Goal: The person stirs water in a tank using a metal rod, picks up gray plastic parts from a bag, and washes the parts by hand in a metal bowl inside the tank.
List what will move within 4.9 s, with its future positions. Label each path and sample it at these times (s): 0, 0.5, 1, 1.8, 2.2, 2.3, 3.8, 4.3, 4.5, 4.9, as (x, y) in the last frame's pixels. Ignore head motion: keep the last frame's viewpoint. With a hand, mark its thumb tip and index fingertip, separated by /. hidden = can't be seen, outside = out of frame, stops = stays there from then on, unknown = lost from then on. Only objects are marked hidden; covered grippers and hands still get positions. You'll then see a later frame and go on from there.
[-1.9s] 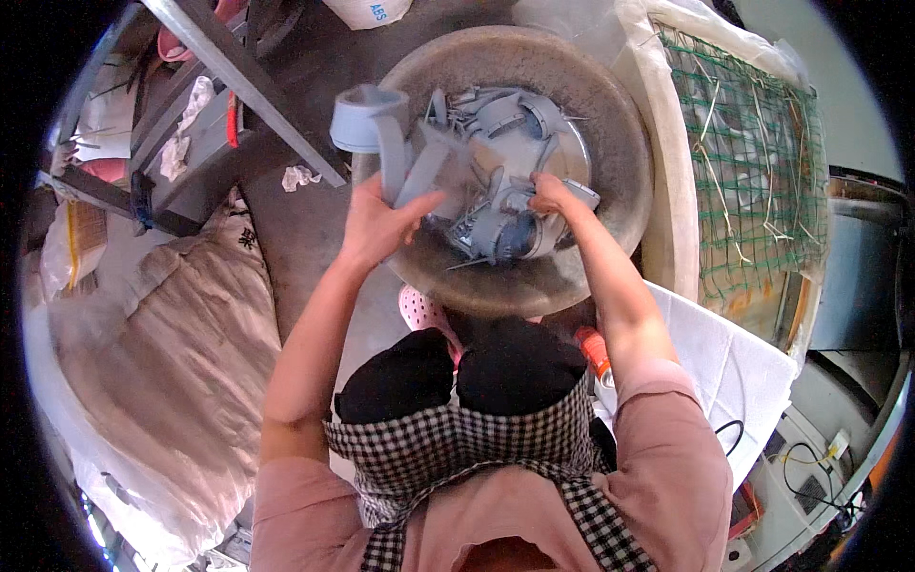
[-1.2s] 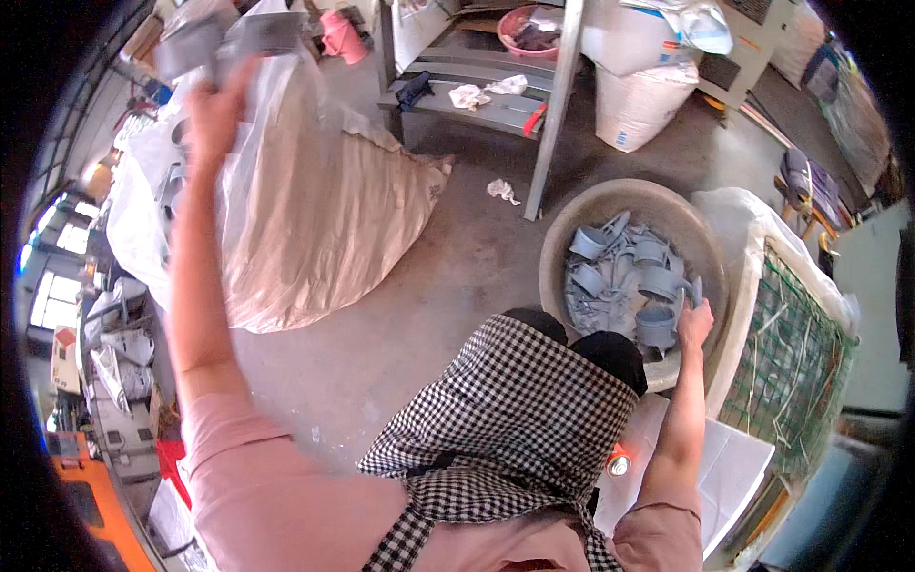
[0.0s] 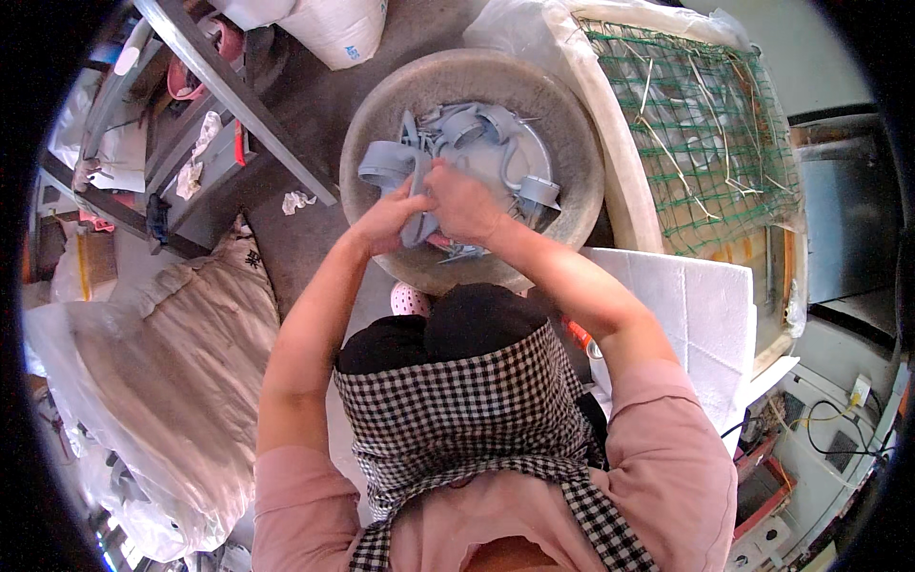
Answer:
bunch of gray plastic handled rings: (406, 174) (437, 182) (444, 191) (396, 165) (407, 159) (395, 164) (362, 165) (116, 322) hidden hidden
left hand: (433, 187)/(442, 178) (455, 246)/(451, 224) (456, 255)/(465, 226) (419, 192)/(417, 187) (439, 202)/(436, 183) (429, 206)/(424, 187) (394, 156)/(387, 157) (126, 317)/(152, 304) unknown
right hand: (432, 202)/(426, 179) (427, 192)/(448, 157) (430, 201)/(444, 166) (534, 190)/(527, 162) (522, 162)/(500, 148) (516, 163)/(497, 147) (512, 117)/(486, 142) (177, 315)/(172, 269) (246, 124)/(255, 125) (476, 185)/(479, 172)

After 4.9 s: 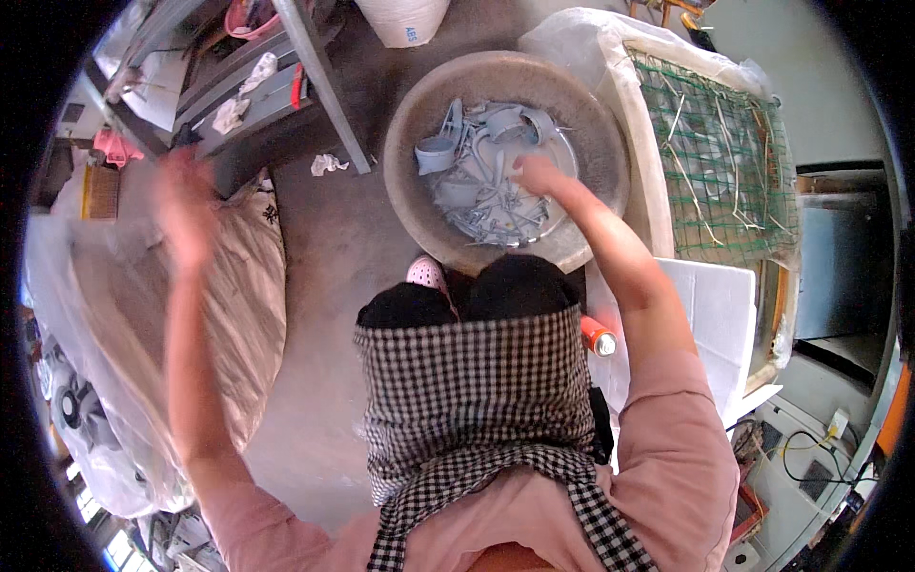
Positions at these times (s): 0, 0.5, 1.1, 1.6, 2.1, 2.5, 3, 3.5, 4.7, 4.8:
bunch of gray plastic handled rings: (440, 149) (454, 185) (412, 141) (487, 130) (484, 128) (473, 118) (511, 68) (539, 100) (503, 165) (504, 166)
gray plastic ring with handle: hidden hidden (567, 181) (552, 182) (537, 184) (557, 164) (660, 12) (721, 304) hidden hidden
left hand: (204, 185)/(201, 166) (455, 136)/(467, 123) (405, 150)/(394, 153) (493, 139)/(489, 149) (478, 143)/(476, 151) (488, 145)/(479, 159) (501, 91)/(483, 119) (535, 132)/(520, 145) (497, 221)/(496, 197) (496, 222)/(494, 198)
right hand: (510, 178)/(513, 167) (482, 174)/(474, 168) (510, 186)/(506, 165) (495, 150)/(510, 147) (542, 189)/(547, 172) (559, 186)/(567, 176) (696, 46)/(696, 50) (728, 314)/(732, 307) (481, 155)/(497, 138) (482, 157)/(496, 140)

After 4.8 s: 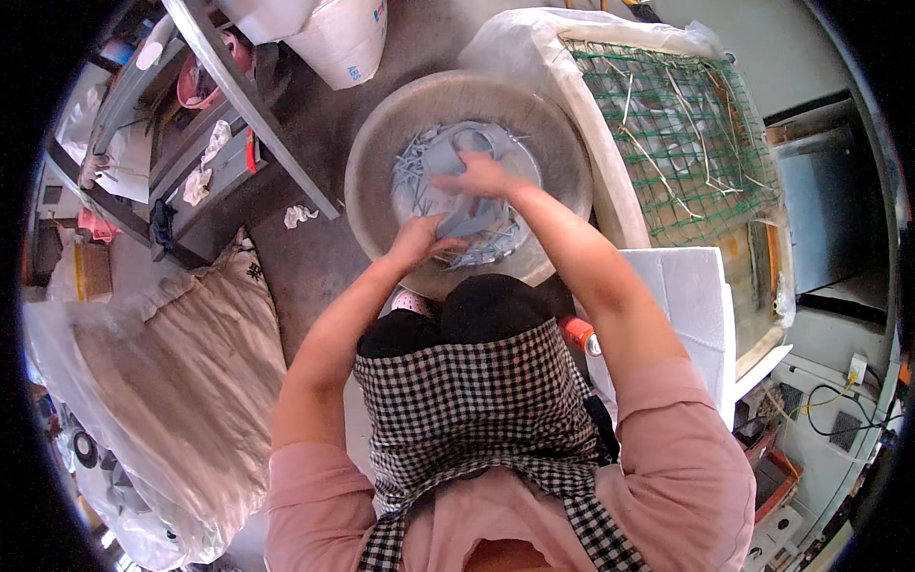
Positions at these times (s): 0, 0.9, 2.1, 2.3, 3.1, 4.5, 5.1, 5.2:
bunch of gray plastic handled rings: (460, 189) (381, 168) hidden hidden hidden hidden hidden hidden
gray plastic ring with handle: hidden hidden (737, 338) (721, 328) (800, 358) stops
white foam board: hidden hidden (654, 382) (648, 387) (662, 365) stops
metal rod: hidden hidden (676, 368) (676, 368) (676, 368) (678, 349) (728, 396) (725, 398)
left hand: (462, 245)/(457, 222) (427, 202)/(419, 193) (665, 395)/(721, 392) (657, 398)/(679, 391) (666, 404)/(679, 394) (674, 373)/(685, 373) (675, 366)/(688, 367) (674, 365)/(688, 367)
right hand: (436, 185)/(450, 164) (469, 174)/(466, 154) (725, 359)/(721, 336) (686, 361)/(685, 362) (661, 271)/(664, 262) (669, 377)/(669, 371) (714, 470)/(717, 458) (712, 481)/(716, 470)

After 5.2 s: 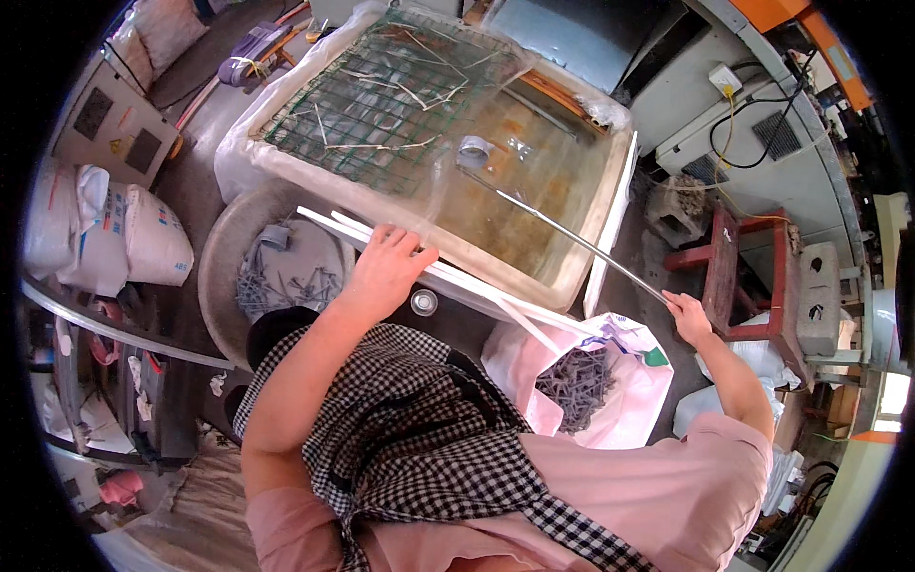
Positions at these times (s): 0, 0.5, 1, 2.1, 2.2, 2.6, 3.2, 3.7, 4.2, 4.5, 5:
metal rod: (569, 233) (573, 224) (536, 175) (550, 140) (548, 150) (524, 154) (516, 170) (529, 176) (501, 168) (526, 181) (492, 191)
left hand: (415, 268)/(430, 257) (419, 265)/(430, 256) (416, 267)/(422, 259) (429, 257)/(437, 245) stops
right hand: (670, 305)/(665, 292) (663, 301)/(660, 290) (592, 228)/(591, 223) (641, 193)/(637, 185) (643, 202)/(639, 195) (601, 196)/(600, 190) (588, 209)/(586, 205) (622, 217)/(618, 210) (572, 208)/(570, 204) (620, 220)/(617, 213) (581, 220)/(578, 215)

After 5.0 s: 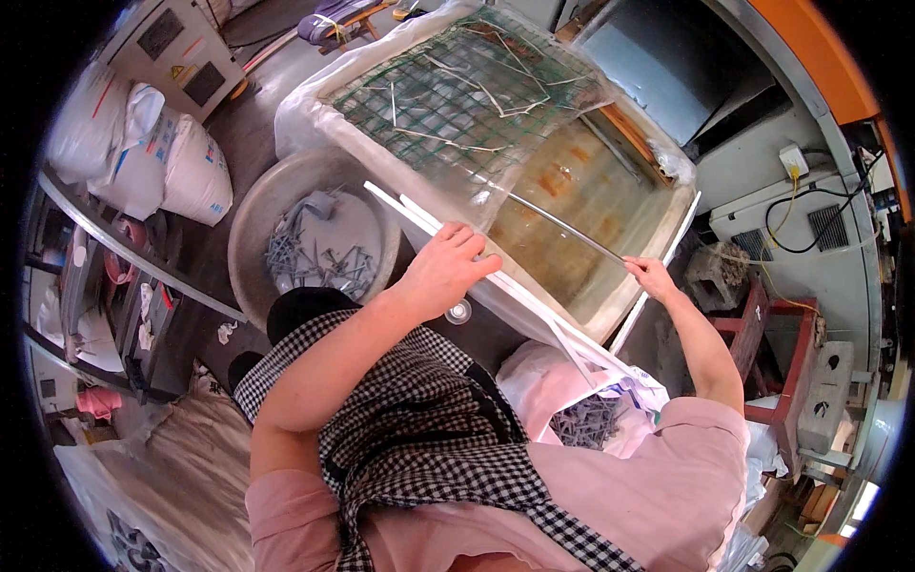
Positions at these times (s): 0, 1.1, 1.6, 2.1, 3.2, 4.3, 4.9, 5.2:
white foam board: (500, 286) (498, 285) (496, 283) (489, 282) (501, 286) (427, 278) (257, 269) (257, 269)
metal rod: (552, 219) (553, 218) (544, 215) (555, 218) (586, 224) hidden hidden hidden
left hand: (474, 275)/(487, 265) (475, 269)/(489, 262) (472, 268)/(488, 262) (468, 271)/(482, 262) (476, 268)/(491, 256) (388, 251)/(383, 188) (290, 297)/(282, 287) (282, 302)/(276, 291)
right hand: (627, 267)/(625, 262) (628, 261)/(625, 258) (620, 260)/(617, 255) (630, 263)/(629, 257) (664, 287)/(664, 280) (608, 325)/(600, 315) (283, 203)/(295, 192) (330, 219)/(341, 193)

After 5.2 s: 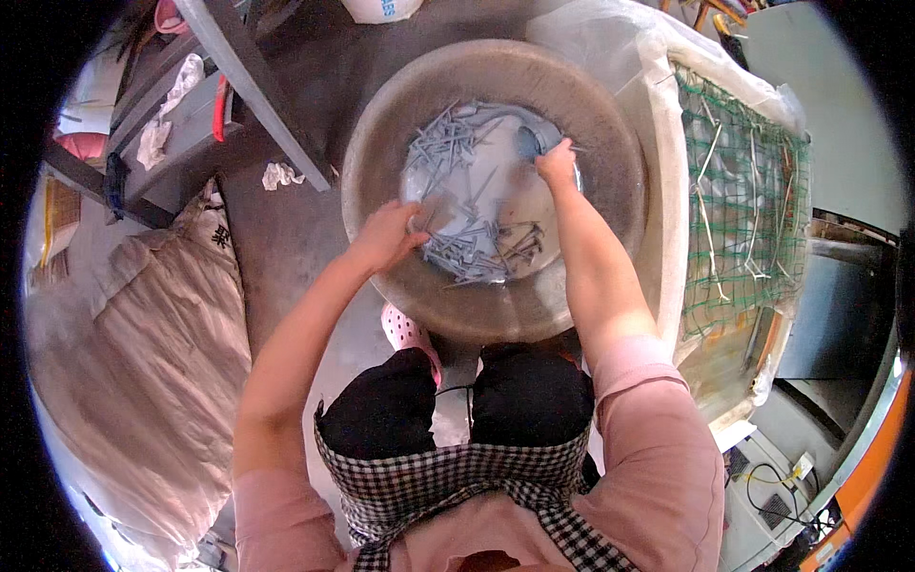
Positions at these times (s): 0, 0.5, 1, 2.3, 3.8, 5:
gray plastic ring with handle: (532, 139) (523, 188) (498, 173) (392, 159) hidden hidden
white foam board: (646, 488) (646, 488) (646, 488) (646, 488) (685, 491) (685, 499)
left hand: (422, 238)/(420, 210) (494, 219)/(518, 178) (511, 224)/(488, 185) (391, 279)/(381, 268) (709, 440)/(755, 464) (684, 475)/(704, 484)
right hand: (531, 160)/(564, 143) (540, 189)/(533, 172) (542, 192)/(566, 149) (596, 301)/(594, 292) (697, 484)/(718, 461) (635, 439)/(639, 426)

